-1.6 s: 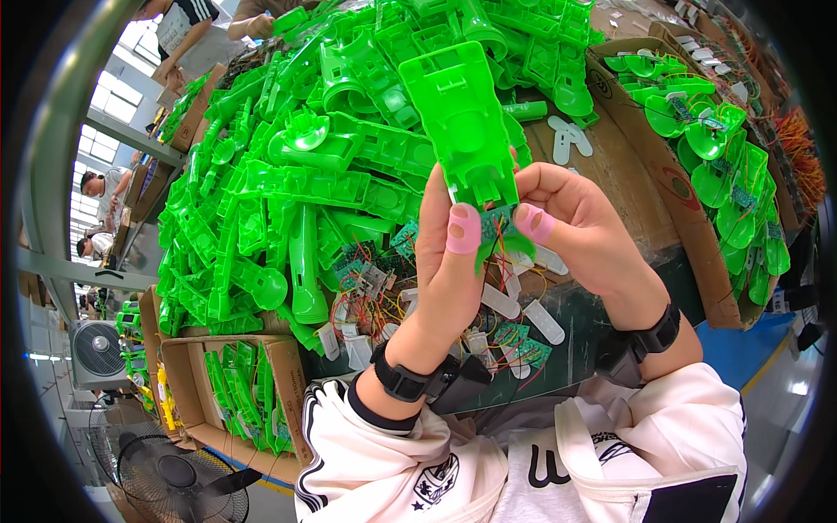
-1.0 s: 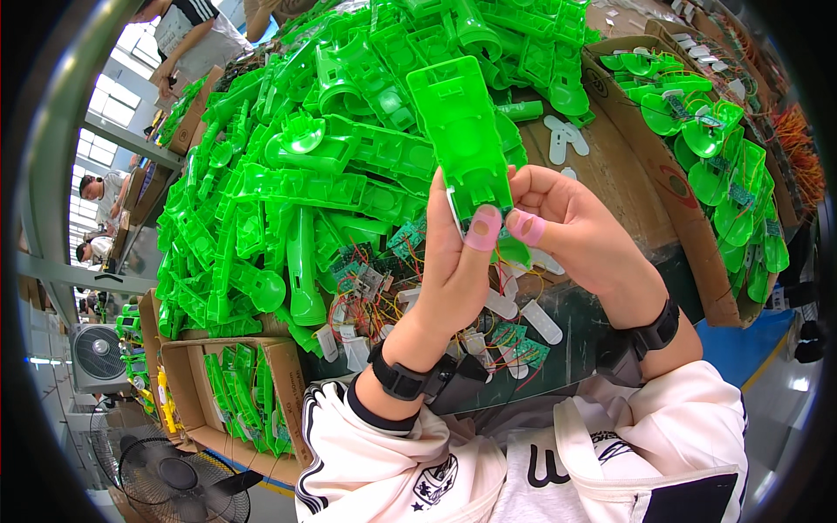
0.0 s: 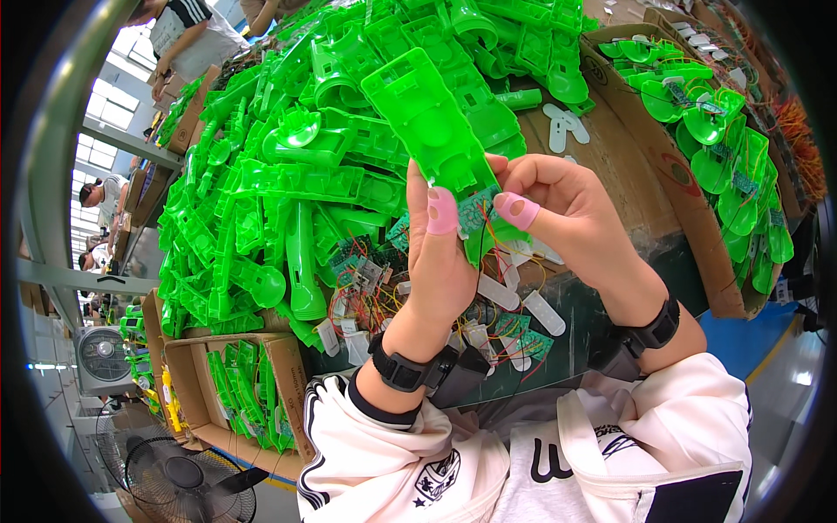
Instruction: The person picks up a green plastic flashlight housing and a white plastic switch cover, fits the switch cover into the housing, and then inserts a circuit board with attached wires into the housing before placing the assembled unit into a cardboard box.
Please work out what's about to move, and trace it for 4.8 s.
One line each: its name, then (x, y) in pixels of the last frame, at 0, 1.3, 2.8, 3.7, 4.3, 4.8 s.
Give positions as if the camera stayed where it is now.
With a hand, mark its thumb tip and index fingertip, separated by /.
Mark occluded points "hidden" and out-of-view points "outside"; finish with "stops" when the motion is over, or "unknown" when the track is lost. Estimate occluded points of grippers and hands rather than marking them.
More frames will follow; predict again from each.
green flashlight housing: (438, 141) (439, 142) (439, 143) (461, 122) (471, 126) (515, 121)
circuit board with wires: (476, 212) (482, 203) (480, 210) (488, 196) (490, 203) (506, 200)
left hand: (437, 185)/(451, 139) (484, 195)/(455, 142) (485, 199)/(476, 164) (490, 203)/(489, 151) (497, 213)/(491, 167) (503, 220)/(492, 157)
right hand: (506, 203)/(505, 200) (511, 203)/(517, 199) (504, 200)/(492, 189) (520, 190)/(507, 164) (518, 200)/(507, 176) (525, 198)/(514, 154)

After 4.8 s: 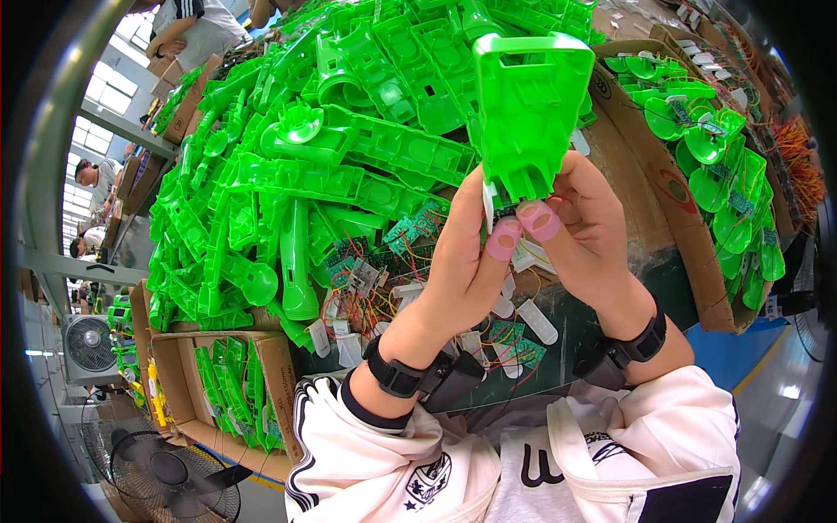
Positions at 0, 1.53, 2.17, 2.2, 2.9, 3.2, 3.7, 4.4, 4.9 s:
green flashlight housing: (523, 131) (535, 124) (486, 144) (490, 142) (379, 163) (334, 174) (311, 181) (298, 192) (316, 181)
circuit board with wires: (510, 209) (517, 201) (470, 198) (468, 198) (409, 197) (370, 186) (346, 190) (340, 187) (360, 183)
left hand: (505, 228)/(497, 164) (513, 221)/(497, 160) (490, 210)/(445, 133) (489, 210)/(445, 132) (349, 173)/(398, 120) (320, 200)/(326, 132) (309, 207)/(295, 148) (312, 203)/(256, 177) (333, 204)/(271, 155)
right hand: (530, 209)/(521, 163) (537, 193)/(526, 143) (516, 205)/(503, 169) (516, 203)/(505, 167) (506, 239)/(489, 183) (498, 260)/(496, 233) (534, 249)/(529, 214) (492, 332)/(484, 332) (575, 240)/(602, 212)

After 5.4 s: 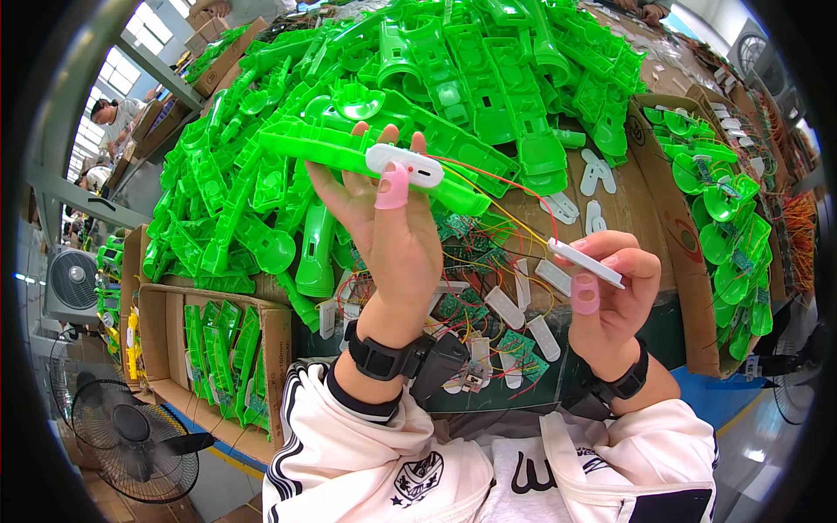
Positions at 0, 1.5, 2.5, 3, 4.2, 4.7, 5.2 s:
green flashlight housing: (370, 161) (535, 220) (552, 245) (552, 242) (485, 239) (188, 357) (221, 357)
left hand: (397, 167)/(315, 135) (549, 271)/(548, 183) (558, 291)/(555, 205) (561, 284)/(551, 206) (507, 256)/(500, 231) (193, 342)/(187, 318) (270, 338)/(297, 352)
right hand: (576, 280)/(607, 260) (616, 211)/(608, 181) (598, 214)/(603, 196) (599, 209)/(599, 193) (636, 210)/(621, 185) (575, 206)/(563, 215) (579, 218)/(563, 233)

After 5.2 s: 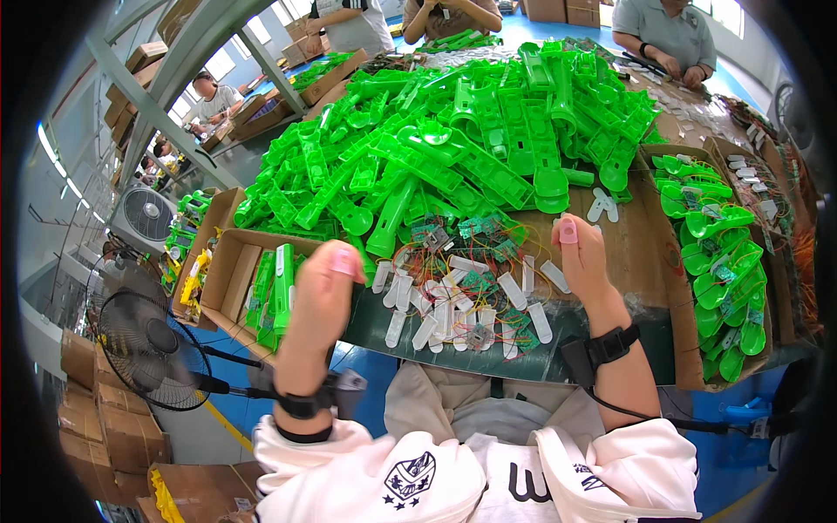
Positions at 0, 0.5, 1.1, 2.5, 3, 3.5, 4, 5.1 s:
green flashlight housing: hidden hidden (540, 119) (436, 173) (435, 196) (463, 208) (477, 219) (484, 219)
white switch cover: hidden hidden hidden (603, 243) (578, 223) (552, 237) (536, 229) (501, 247)
left hand: (348, 248)/(359, 269) (390, 175)/(395, 194) (404, 185)/(416, 202) (430, 208)/(442, 162) (398, 188)/(442, 164) (442, 210)/(479, 189) (467, 222)/(491, 199) (478, 223)/(469, 187)
right hand: (566, 223)/(560, 239) (542, 193)/(564, 174) (574, 154)/(567, 154) (606, 240)/(612, 223) (581, 198)/(573, 192) (555, 213)/(545, 209) (538, 236)/(538, 214) (508, 259)/(504, 236)

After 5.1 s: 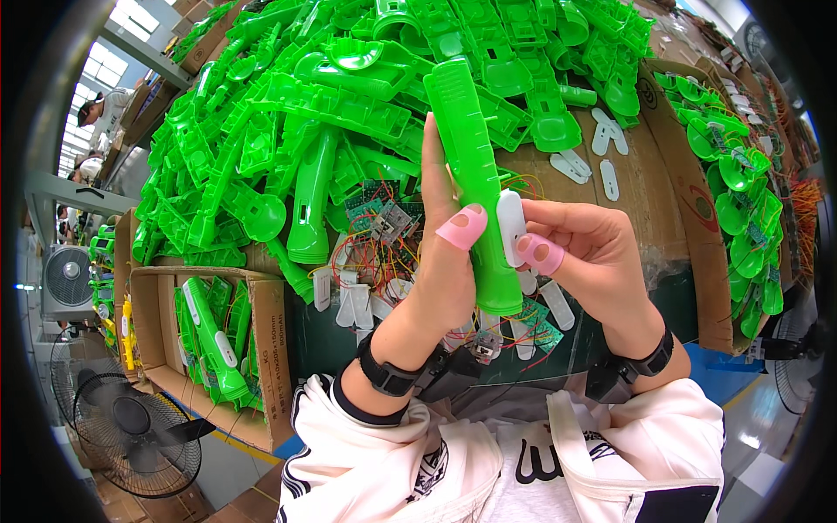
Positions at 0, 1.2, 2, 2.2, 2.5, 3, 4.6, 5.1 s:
green flashlight housing: (476, 183) (318, 201) (335, 187) (332, 190) (340, 185) (429, 136) (460, 166) (492, 158)
white switch cover: (511, 228) (283, 219) (315, 207) (313, 210) (320, 207) (441, 218) (481, 219) (495, 210)
circuit board with wires: (531, 314) (531, 314) (529, 310) (528, 314) (577, 225) (594, 169) (541, 206) (528, 221)
left hand: (478, 203)/(429, 126) (259, 203)/(292, 118) (311, 183)/(327, 116) (310, 182)/(323, 115) (314, 182)/(336, 116) (510, 211)/(472, 141) (447, 193)/(493, 146) (479, 192)/(497, 139)
right hand: (529, 250)/(510, 205) (530, 216)/(523, 197) (545, 320)/(557, 301) (545, 320)/(553, 303) (587, 242)/(600, 230) (604, 181)/(607, 152) (575, 202)/(561, 194) (556, 227)/(540, 216)

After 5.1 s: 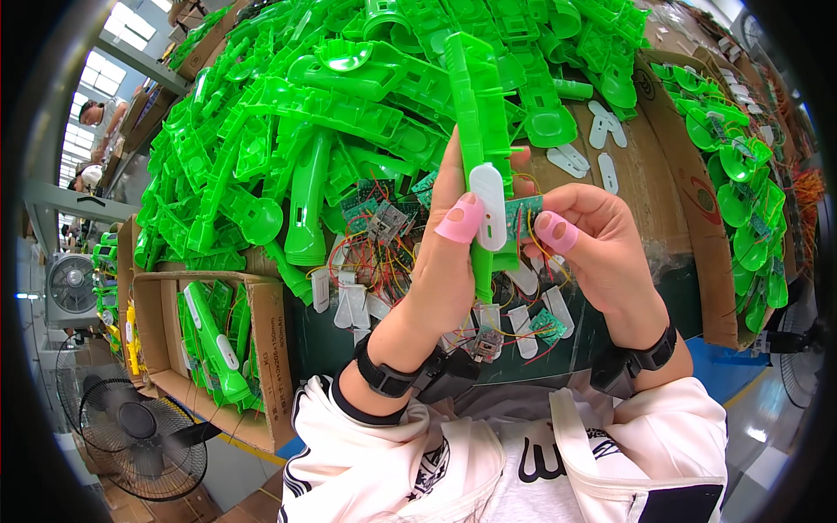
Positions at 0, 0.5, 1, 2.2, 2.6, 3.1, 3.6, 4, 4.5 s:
green flashlight housing: (484, 154) (505, 138) (494, 137) (491, 137) (510, 146) (519, 148) (509, 145) (541, 124) (606, 149)
white switch cover: (488, 207) (490, 202) (481, 209) (476, 218) (488, 225) (484, 211) (479, 212) (502, 196) (520, 202)
circuit board with wires: (523, 217) (523, 212) (523, 219) (517, 225) (523, 234) (517, 226) (510, 226) (532, 211) (548, 217)
left hand: (469, 188)/(489, 135) (494, 214)/(456, 120) (518, 226)/(454, 116) (536, 236)/(448, 119) (550, 241)/(461, 121) (524, 223)/(480, 126) (516, 221)/(474, 128) (525, 220)/(496, 137) (525, 230)/(531, 179)
right hand: (551, 222)/(535, 211) (542, 225)/(535, 212) (551, 219)/(545, 218) (547, 222)/(546, 213) (547, 236)/(521, 221) (542, 228)/(519, 202) (535, 230)/(512, 193) (557, 218)/(537, 179) (556, 225)/(566, 173)

